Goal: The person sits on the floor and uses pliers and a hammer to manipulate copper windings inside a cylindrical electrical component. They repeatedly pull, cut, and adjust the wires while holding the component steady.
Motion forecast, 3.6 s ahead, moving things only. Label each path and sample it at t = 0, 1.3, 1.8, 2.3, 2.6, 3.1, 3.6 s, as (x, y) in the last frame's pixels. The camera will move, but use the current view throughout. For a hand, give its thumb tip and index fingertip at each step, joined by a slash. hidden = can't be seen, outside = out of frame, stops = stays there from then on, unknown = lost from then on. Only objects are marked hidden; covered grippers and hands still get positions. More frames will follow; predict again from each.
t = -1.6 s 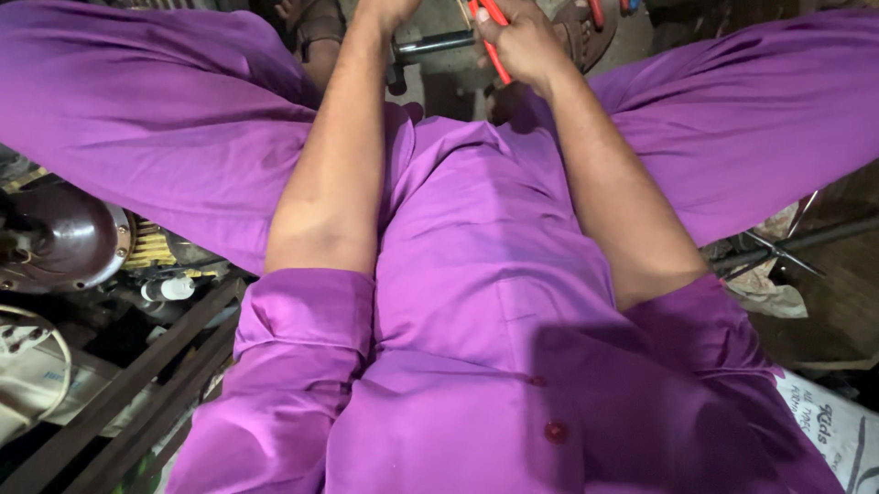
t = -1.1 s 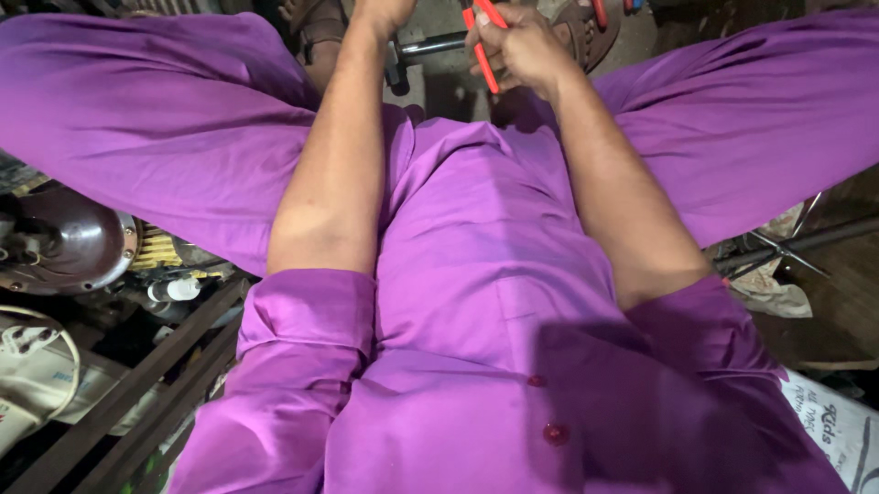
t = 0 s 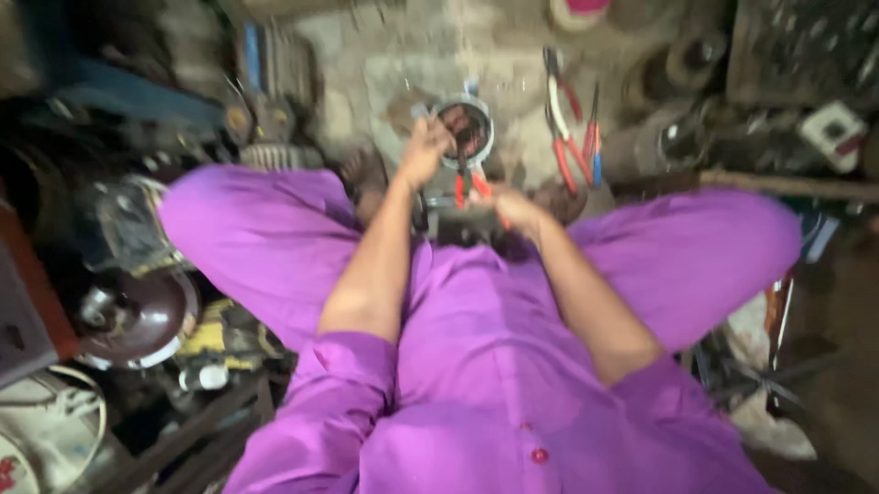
orange-handled cutting pliers: (468, 178) (542, 92) (516, 144) (492, 174) (492, 170) (499, 110) (562, 82)
left hand: (454, 132)/(453, 120) (463, 132)/(466, 136) (470, 119)/(469, 121) (466, 129)/(471, 133) (475, 124)/(476, 125) (481, 117)/(467, 120) (497, 159)/(469, 112)
right hand: (467, 191)/(461, 198) (571, 123)/(554, 112) (509, 161)/(514, 152) (485, 196)/(495, 192) (486, 188)/(485, 176) (468, 138)/(488, 113) (538, 79)/(550, 90)

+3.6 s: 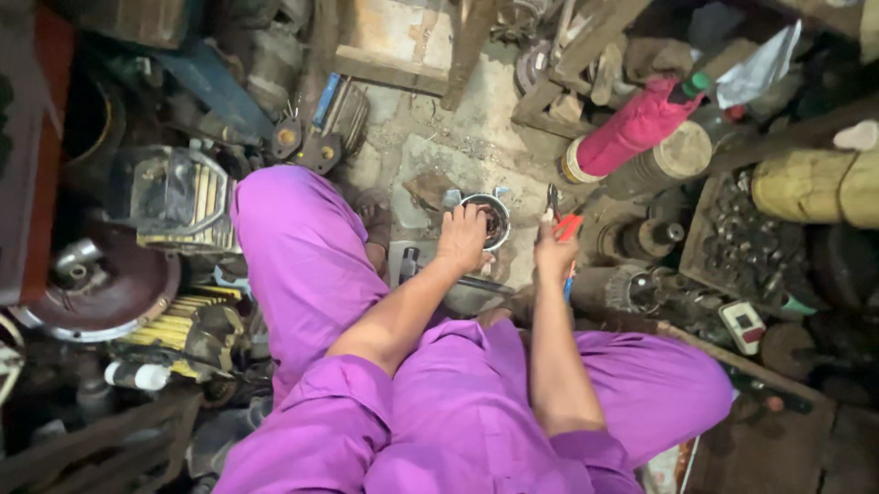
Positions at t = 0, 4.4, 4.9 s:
orange-handled cutting pliers: (562, 221) (486, 270) (474, 273)
right hand: (544, 212)/(551, 223) (488, 294)/(480, 280) (480, 296)/(468, 282)

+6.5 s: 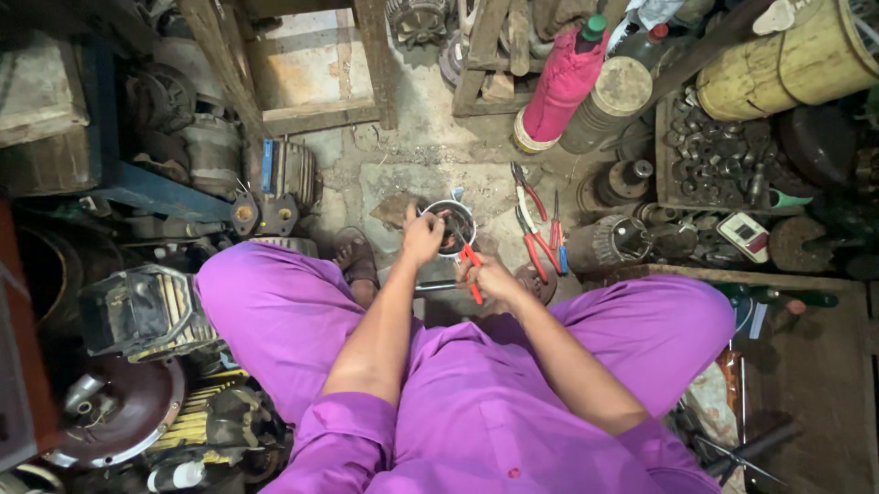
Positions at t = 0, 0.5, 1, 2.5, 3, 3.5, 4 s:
orange-handled cutting pliers: (468, 259) (468, 259) (463, 262) (444, 201) (501, 190) (504, 236) (473, 278)
left hand: (445, 215)/(442, 216) (447, 220)/(446, 222) (450, 223)/(447, 217) (445, 225)/(437, 230) (463, 230)/(454, 226) (451, 218)/(434, 209) (456, 220)/(430, 192)
right hand: (466, 275)/(457, 269) (469, 277)/(457, 270) (469, 285)/(453, 273) (434, 229)/(451, 193) (469, 199)/(496, 190) (487, 252)/(499, 252) (466, 285)/(457, 277)

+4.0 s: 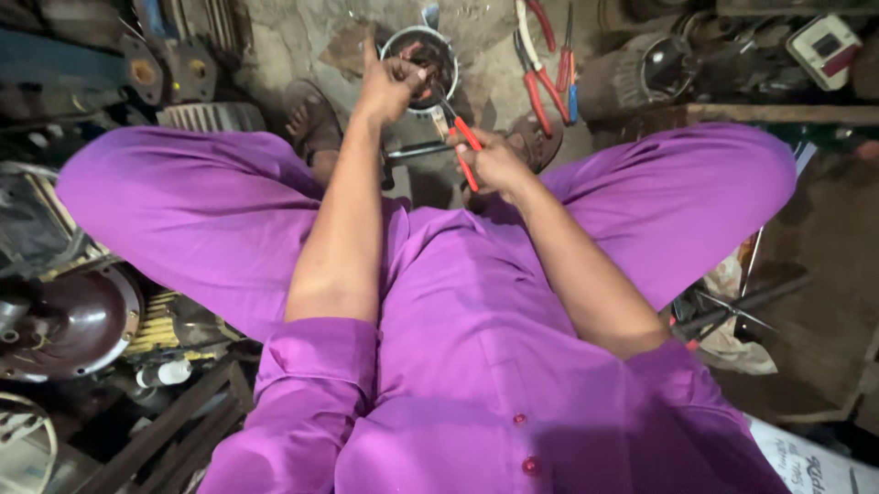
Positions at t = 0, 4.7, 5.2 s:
orange-handled cutting pliers: (459, 133) (476, 141) (461, 136)
right hand: (450, 142)/(439, 132) (465, 127)/(464, 149) (460, 133)/(450, 151)

